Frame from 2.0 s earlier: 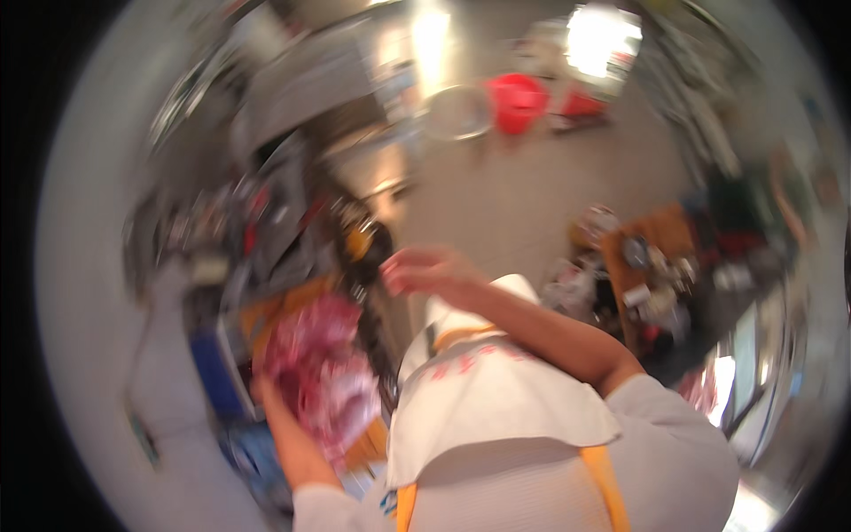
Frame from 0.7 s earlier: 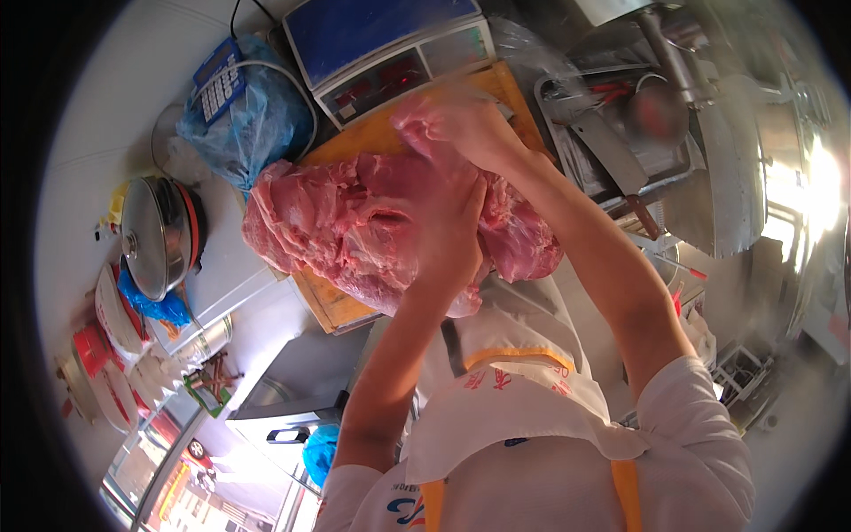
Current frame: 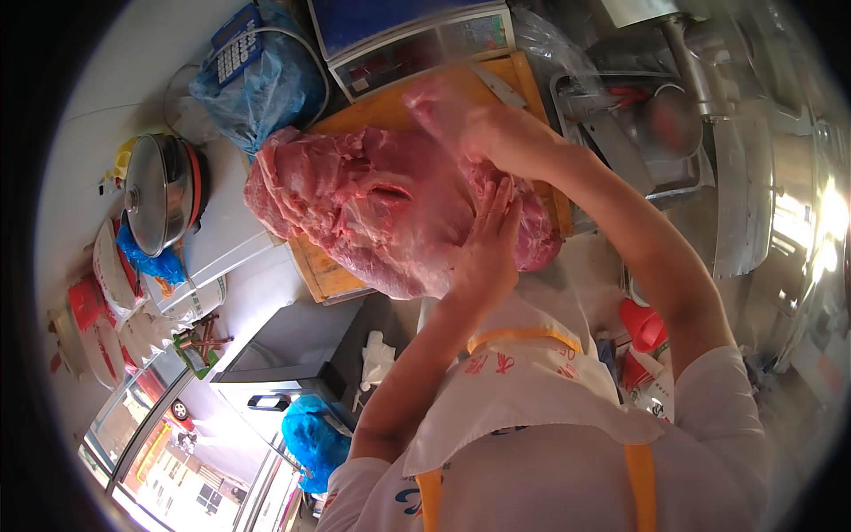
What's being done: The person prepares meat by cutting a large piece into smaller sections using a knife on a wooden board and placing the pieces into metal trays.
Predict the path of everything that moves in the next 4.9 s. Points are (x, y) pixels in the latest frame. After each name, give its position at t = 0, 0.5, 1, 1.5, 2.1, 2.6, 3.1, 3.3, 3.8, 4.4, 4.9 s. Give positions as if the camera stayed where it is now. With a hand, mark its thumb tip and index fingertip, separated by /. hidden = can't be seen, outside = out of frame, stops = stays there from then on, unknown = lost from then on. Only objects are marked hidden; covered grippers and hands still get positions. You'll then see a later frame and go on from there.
long cut of raw pork: (489, 180) (492, 176) (495, 174) (492, 166) (492, 166) (492, 166) (492, 166) (492, 166) (490, 173) (501, 135) (496, 161)
small meat scraps: hidden hidden hidden (496, 235) (491, 232) (515, 248) (547, 293) (560, 295) (555, 248) hidden hidden
left hand: (504, 240)/(518, 195) (513, 259)/(530, 231) (483, 236)/(483, 221) (500, 247)/(507, 218) (496, 236)/(496, 230) (526, 257)/(527, 246) (559, 298)/(558, 287) (553, 292)/(561, 280) (502, 281)/(508, 266) (513, 164)/(483, 137) (511, 167)/(471, 140)
right hand: (466, 142)/(472, 145) (505, 173)/(490, 173) (529, 196)/(518, 187) (512, 244)/(516, 236) (611, 424)/(644, 391) (537, 299)/(548, 294) (531, 298)/(551, 278) (549, 304)/(560, 291) (554, 257)/(563, 246) (472, 95)/(470, 90) (513, 111)/(505, 113)

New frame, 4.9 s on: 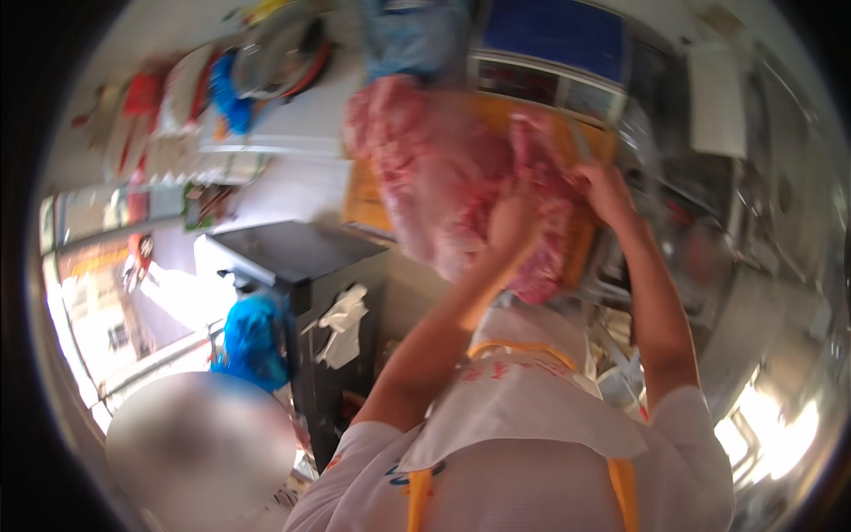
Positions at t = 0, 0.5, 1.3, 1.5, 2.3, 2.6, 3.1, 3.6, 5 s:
long cut of raw pork: (545, 206) (534, 207) (535, 210) (529, 208) (534, 209) (535, 211) (536, 212) (534, 211) (525, 205)
left hand: (555, 213)/(537, 175) (532, 206)/(523, 167) (528, 197)/(517, 170) (527, 135)/(514, 111) (533, 114)/(520, 116) (535, 114)/(521, 115) (522, 112)/(514, 114) (534, 114)/(517, 113) (532, 111)/(510, 111)
right hand: (581, 175)/(574, 173) (574, 179)/(568, 178) (596, 145)/(599, 139) (585, 153)/(589, 148) (561, 159)/(547, 150) (548, 149)/(532, 142) (548, 138)/(533, 124) (546, 211)/(531, 200) (557, 214)/(545, 201)

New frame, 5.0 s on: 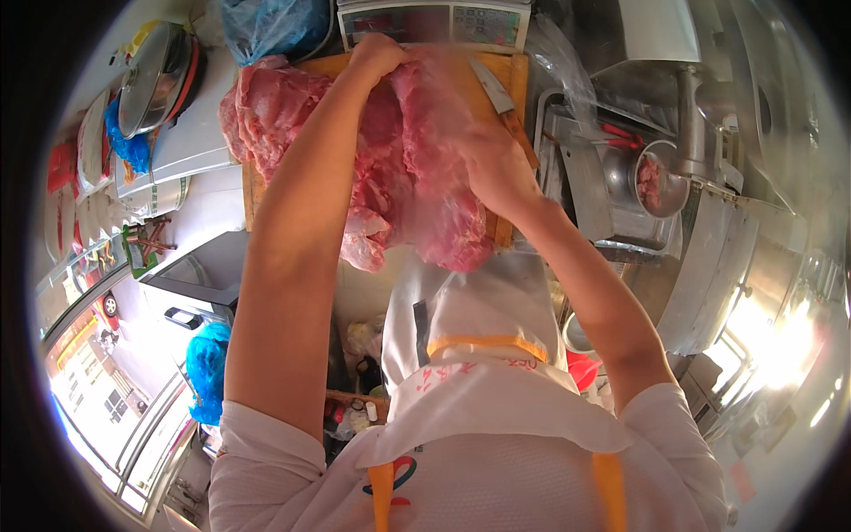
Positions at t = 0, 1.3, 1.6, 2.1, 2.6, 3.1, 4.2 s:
left hand: (423, 56)/(400, 63) (425, 104)/(422, 92) (440, 157)/(423, 116) (433, 156)/(421, 124) (426, 145)/(411, 121) (431, 161)/(431, 136) (426, 233)/(423, 222)
right hand: (467, 164)/(450, 153) (469, 138)/(458, 119) (504, 157)/(487, 146) (477, 207)/(466, 193) (463, 202)/(449, 187) (506, 213)/(488, 204) (462, 228)/(453, 214)

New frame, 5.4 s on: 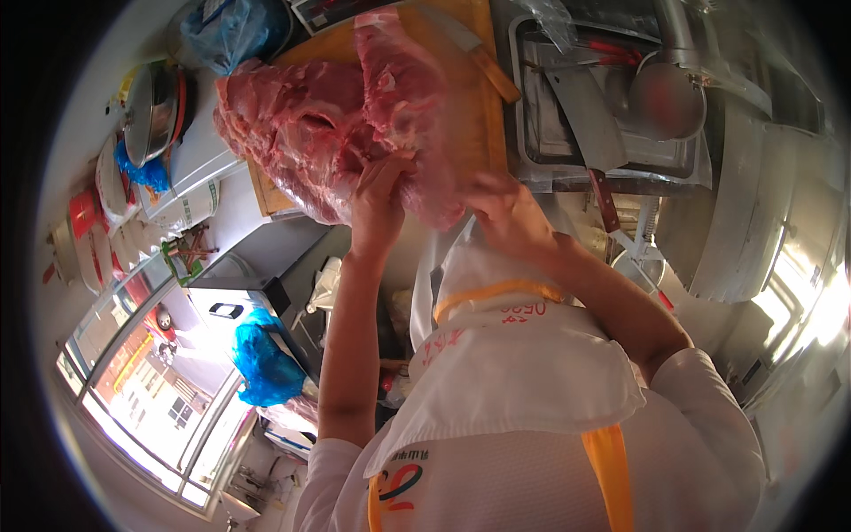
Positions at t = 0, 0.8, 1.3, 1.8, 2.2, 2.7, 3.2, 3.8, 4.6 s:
long cut of raw pork: (410, 120) (421, 116) (418, 123) (420, 121) (437, 106) (433, 107) (424, 111) (424, 113) (402, 78)
small meat scraps: hidden (450, 227) (431, 242) (432, 234) (455, 240) (475, 12) (467, 6) (454, 3) hidden
left hand: (398, 178)/(411, 162) (446, 223)/(449, 190) (456, 221)/(445, 193) (480, 215)/(465, 191) (482, 207)/(478, 192) (465, 180)/(454, 169) (455, 187)/(454, 166) (428, 182)/(422, 143) (441, 204)/(417, 160)
right hand: (475, 214)/(451, 201) (483, 207)/(464, 205) (472, 219)/(449, 217) (475, 209)/(455, 204) (498, 212)/(485, 208) (501, 4)/(501, 1) (483, 3)/outside (440, 77)/(409, 105) (411, 28)/(402, 23)

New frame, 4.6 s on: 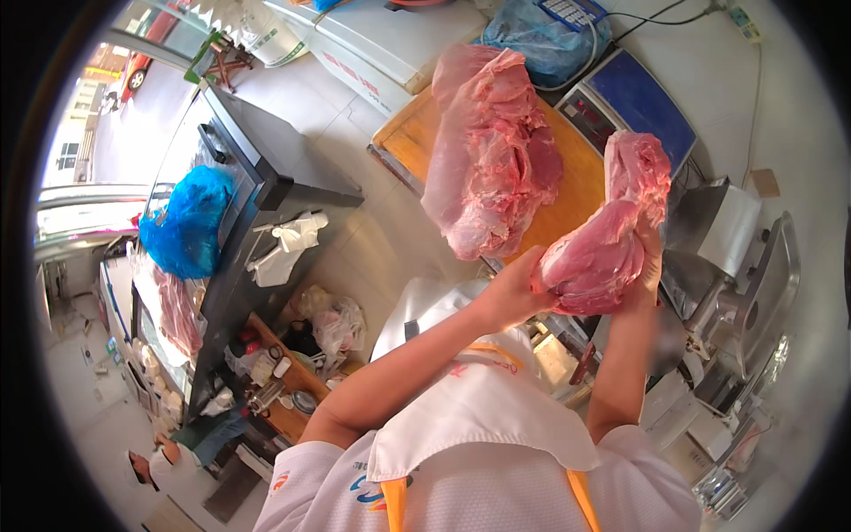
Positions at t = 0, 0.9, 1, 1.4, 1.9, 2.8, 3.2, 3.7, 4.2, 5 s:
long cut of raw pork: (612, 233) (388, 120) (370, 114) (219, 82) (171, 78) (166, 58) (157, 78) (141, 117) (151, 182) (129, 253)
left hand: (558, 302)/(559, 266) (261, 216)/(269, 219) (254, 217)/(263, 219) (209, 256)/(212, 253) (184, 161)/(188, 158) (159, 76)/(170, 68) (159, 75)/(162, 79) (143, 108)/(142, 118) (150, 174)/(152, 184) (126, 254)/(133, 262)
right hand: (646, 228)/(633, 208) (388, 79)/(391, 68) (369, 72)/(374, 62) (212, 62)/(217, 58) (171, 72)/(169, 77) (167, 53)/(163, 61) (155, 73)/(153, 81) (147, 89)/(143, 94) (167, 91)/(169, 89) (100, 259)/(104, 261)

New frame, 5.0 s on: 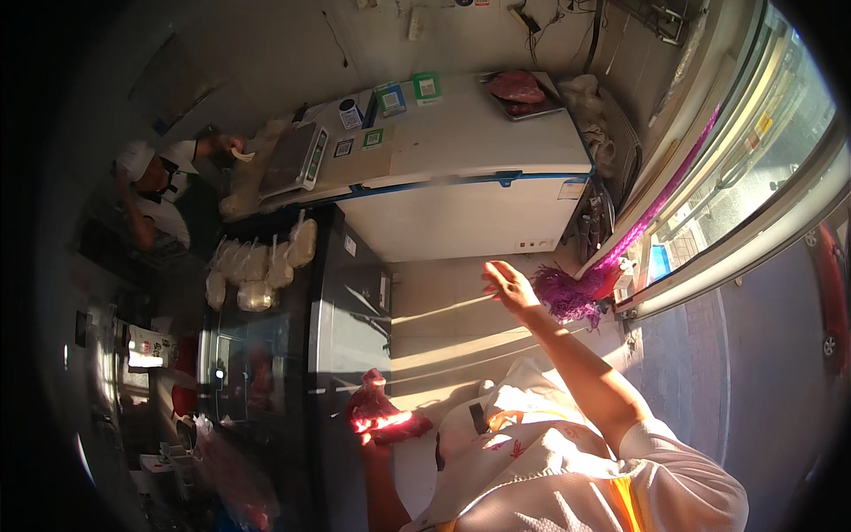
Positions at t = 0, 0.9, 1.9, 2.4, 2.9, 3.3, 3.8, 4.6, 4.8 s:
long cut of raw pork: (382, 412) (384, 282) (377, 285) (364, 283) (349, 271) (341, 256) (372, 181) (436, 102) (471, 97)
metal tray with meat: (521, 93) (521, 109) (533, 105) (530, 109) (455, 137) (455, 134) (463, 130) stops
empty metal tray: hidden hidden hidden (522, 91) (522, 91) (522, 91) (524, 97) (619, 149) (647, 244)
left hand: (375, 415)/(369, 399) (371, 281)/(362, 287) (361, 284)/(353, 295) (353, 286)/(342, 294) (335, 269)/(330, 274) (329, 251)/(319, 259) (358, 165)/(340, 182) (421, 83)/(424, 91) (474, 80)/(477, 87)
right hand: (495, 280)/(490, 280) (558, 127)/(566, 135) (575, 126)/(572, 126) (581, 142)/(577, 138) (504, 161)/(507, 159) (489, 158)/(490, 162) (544, 125)/(546, 135) (645, 243)/(646, 239) (634, 356)/(635, 355)

